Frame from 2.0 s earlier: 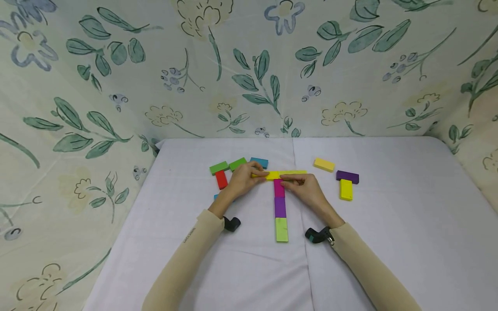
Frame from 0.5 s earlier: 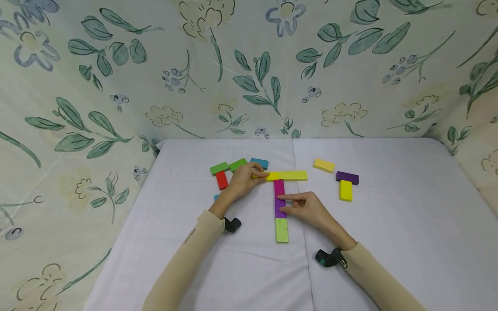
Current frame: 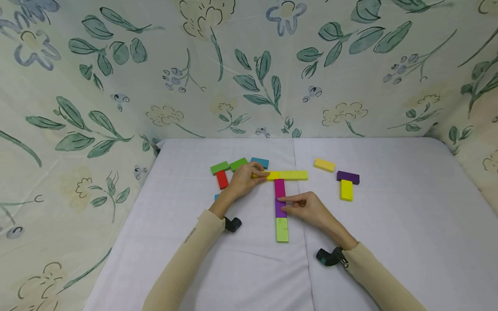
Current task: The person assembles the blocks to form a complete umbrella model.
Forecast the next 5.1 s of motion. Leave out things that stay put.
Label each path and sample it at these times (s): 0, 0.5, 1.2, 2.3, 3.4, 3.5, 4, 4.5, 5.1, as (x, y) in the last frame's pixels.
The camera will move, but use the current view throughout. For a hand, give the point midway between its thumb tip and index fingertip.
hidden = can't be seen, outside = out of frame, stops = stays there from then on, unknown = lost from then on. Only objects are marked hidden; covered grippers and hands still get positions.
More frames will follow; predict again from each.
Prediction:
right hand: (284, 206) (283, 206) (282, 209) (283, 235) (298, 217) (307, 207) (341, 190) (356, 189) (354, 191)

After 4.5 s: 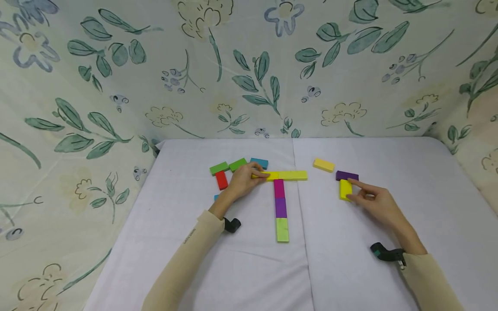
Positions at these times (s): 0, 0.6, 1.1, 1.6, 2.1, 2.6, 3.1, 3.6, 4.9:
bright yellow block: (345, 190) (346, 190) (346, 191) (342, 187) (332, 180) (314, 174) (326, 162) (315, 165) (312, 167)
pale yellow block: (324, 164) (324, 164) (324, 164) (324, 164) (324, 164) (317, 160) (326, 151) stops
left hand: (270, 178) (272, 177) (282, 177) stops
right hand: (355, 189) (353, 191) (353, 193) (348, 188) (336, 182) (319, 174) (331, 162) (320, 165) (316, 167)

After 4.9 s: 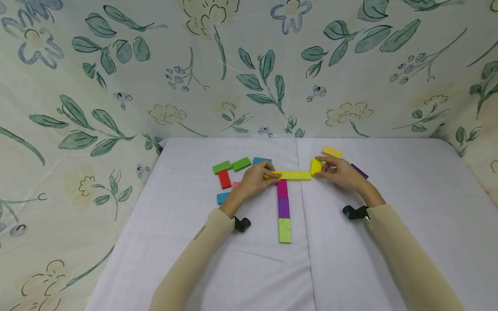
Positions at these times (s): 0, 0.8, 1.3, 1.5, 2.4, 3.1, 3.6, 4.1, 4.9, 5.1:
pale yellow block: (333, 152) (332, 152) (330, 152) (323, 151) (310, 151) (307, 152) stops
dark purple block: (360, 171) (360, 171) (360, 171) (360, 171) (360, 171) (360, 171) (360, 171) (354, 172) (325, 150) (304, 145)
right hand: (320, 167) (340, 151) (337, 153) (331, 151) (316, 150) (313, 151) (337, 151) (361, 169) (333, 153) (312, 146)

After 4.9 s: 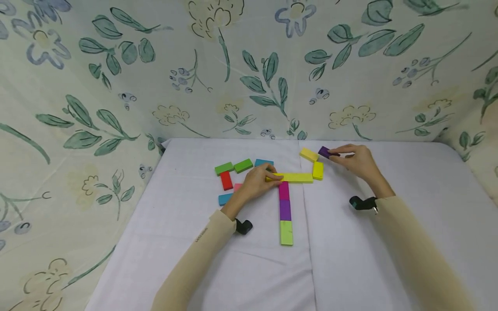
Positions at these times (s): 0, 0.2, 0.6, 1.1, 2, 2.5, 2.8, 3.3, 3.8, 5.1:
dark purple block: (328, 153) (307, 147) (290, 146) stops
left hand: (286, 181) (286, 180) (286, 180) (285, 180) (286, 180) (286, 180) (286, 180) (286, 180) (286, 180) (266, 165)
right hand: (335, 155) (314, 149) (297, 147) (297, 149) (299, 148) (307, 148) stops

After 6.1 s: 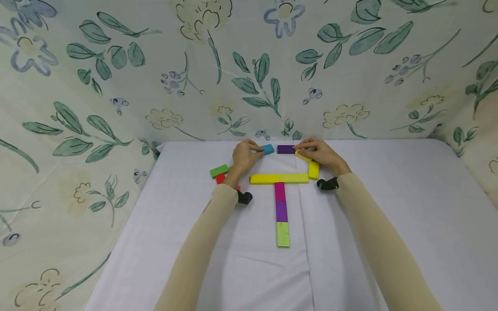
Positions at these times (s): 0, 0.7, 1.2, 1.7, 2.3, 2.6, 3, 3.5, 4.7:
left hand: (267, 151) (270, 152) (270, 152) (267, 151) (243, 170) (242, 169) (242, 167) (251, 166) (253, 170)

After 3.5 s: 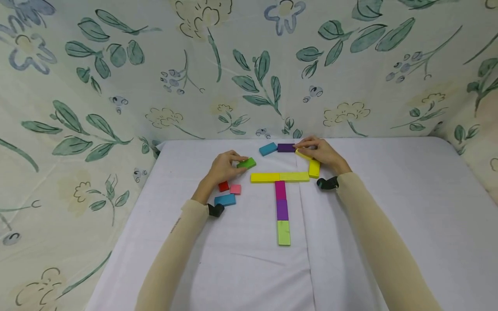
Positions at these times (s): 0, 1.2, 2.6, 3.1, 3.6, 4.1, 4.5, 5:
green block: (247, 164) (249, 168) (253, 157) stops
left hand: (251, 165) (253, 168) (259, 158) (259, 157) (241, 155) (226, 169) stops

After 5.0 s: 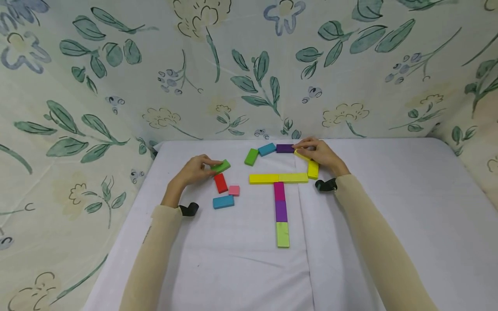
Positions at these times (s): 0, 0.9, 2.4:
green block: (221, 167) (225, 168) (241, 172)
left hand: (222, 169) (231, 167) (247, 173)

